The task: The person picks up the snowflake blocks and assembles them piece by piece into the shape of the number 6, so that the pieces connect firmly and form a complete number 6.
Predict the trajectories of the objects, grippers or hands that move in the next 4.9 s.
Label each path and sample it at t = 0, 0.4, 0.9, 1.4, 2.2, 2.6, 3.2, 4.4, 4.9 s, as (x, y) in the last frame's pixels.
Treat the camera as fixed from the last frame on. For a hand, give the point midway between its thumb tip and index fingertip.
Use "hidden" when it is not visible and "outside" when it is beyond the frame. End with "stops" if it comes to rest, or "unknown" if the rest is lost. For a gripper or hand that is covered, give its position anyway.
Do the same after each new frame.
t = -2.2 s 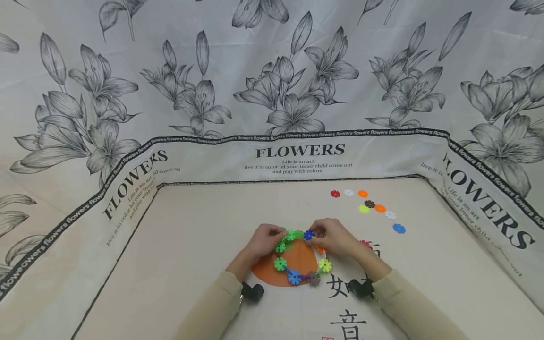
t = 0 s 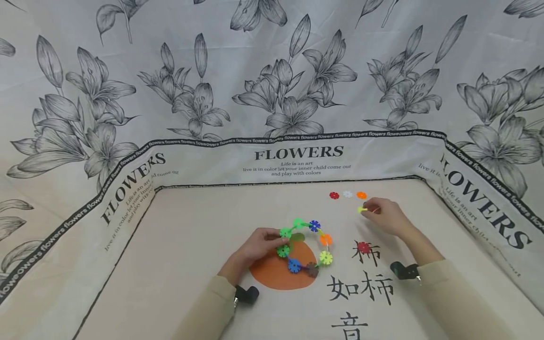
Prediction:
blue snowflake block: (398, 229) (398, 229) (388, 231) (325, 212) (289, 223) (286, 224) stops
right hand: (370, 209) (406, 223) (394, 226) (332, 211) (297, 221) (295, 224) (296, 225) (293, 223) (346, 223)

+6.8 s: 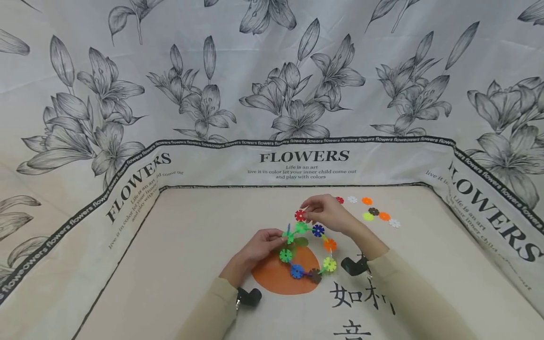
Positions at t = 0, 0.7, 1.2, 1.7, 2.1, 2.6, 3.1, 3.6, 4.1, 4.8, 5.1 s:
multicolored snowflake block ring: (308, 252) (308, 252) (308, 252) (308, 253) (310, 255) (310, 259) (310, 260) (307, 265) stops
blue snowflake block: (288, 229) (289, 228) (288, 230) (288, 231) (291, 234) (288, 239) stops
red snowflake block: (300, 215) (290, 219) (290, 219) (290, 222) (290, 225) (285, 230) (285, 233) stops
white snowflake block: (395, 223) (395, 223) (395, 223) (395, 223) (395, 223) (395, 223) (395, 223) (395, 223) (396, 221) (337, 218) (314, 221)
right hand: (311, 213) (300, 214) (300, 217) (300, 219) (300, 221) (295, 227) (347, 214) (405, 220) (402, 221) (342, 217) (321, 219)

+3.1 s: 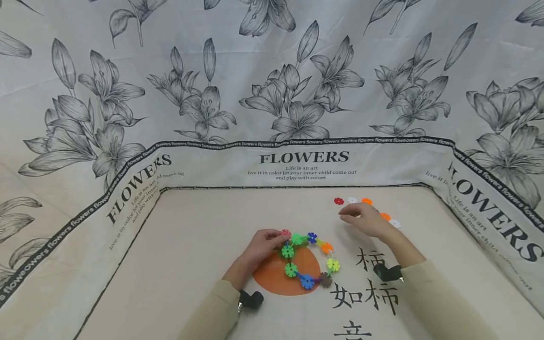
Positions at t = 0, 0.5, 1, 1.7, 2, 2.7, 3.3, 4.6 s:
white snowflake block: (395, 224) (395, 224) (396, 222) (337, 219) (314, 222) (289, 225) stops
right hand: (347, 215) (406, 221) (403, 222) (342, 218) (321, 220) (296, 224) stops

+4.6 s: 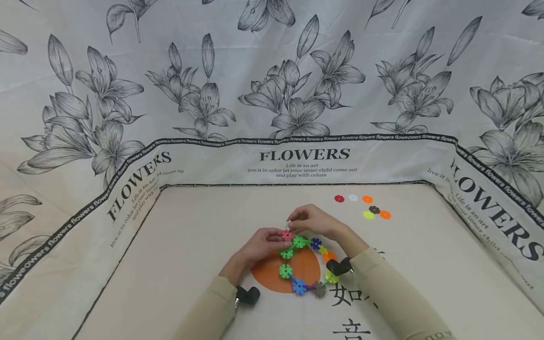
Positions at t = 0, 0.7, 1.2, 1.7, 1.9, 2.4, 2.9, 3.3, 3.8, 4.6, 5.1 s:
yellow snowflake block: (368, 214) (368, 214) (368, 214) (368, 214) (368, 214) (368, 214) (368, 214) (368, 214) (370, 215) (372, 216) (332, 217)
right hand: (297, 223) (295, 226) (295, 224) (296, 226) (296, 226) (293, 226) (296, 226) (316, 216) (372, 210) (378, 216) (338, 215)

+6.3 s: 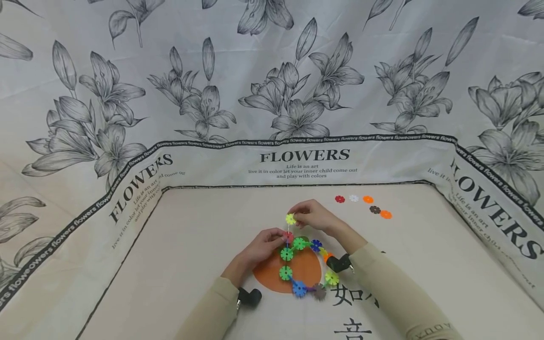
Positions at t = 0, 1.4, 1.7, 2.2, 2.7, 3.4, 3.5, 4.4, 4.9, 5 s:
yellow snowflake block: (291, 219) (290, 222) (288, 224) (285, 227) stops
orange snowflake block: (386, 214) (386, 214) (386, 214) (386, 214) (386, 214) (386, 217) (375, 220) (303, 219) (292, 223) (292, 222)
right hand: (299, 215) (299, 220) (297, 223) (315, 216) unknown

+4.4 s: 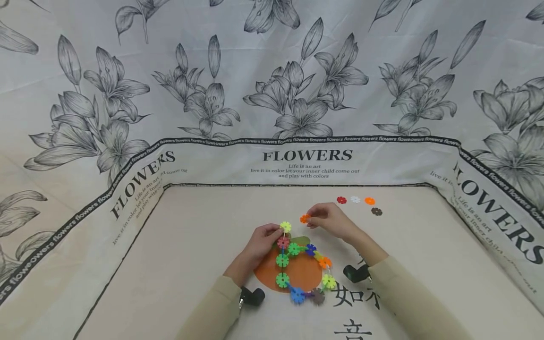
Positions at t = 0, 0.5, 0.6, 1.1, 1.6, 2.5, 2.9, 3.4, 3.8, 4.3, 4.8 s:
orange snowflake block: (305, 219) (294, 222) stops
brown snowflake block: (377, 212) (377, 212) (377, 212) (377, 212) (377, 212) (377, 212) (376, 211) (376, 211) (375, 212) (353, 215) (316, 217)
right hand: (315, 218) (303, 222) (302, 222) (302, 218) (301, 220) (301, 220) (354, 207) (386, 209) (385, 211) (362, 213) (327, 216)

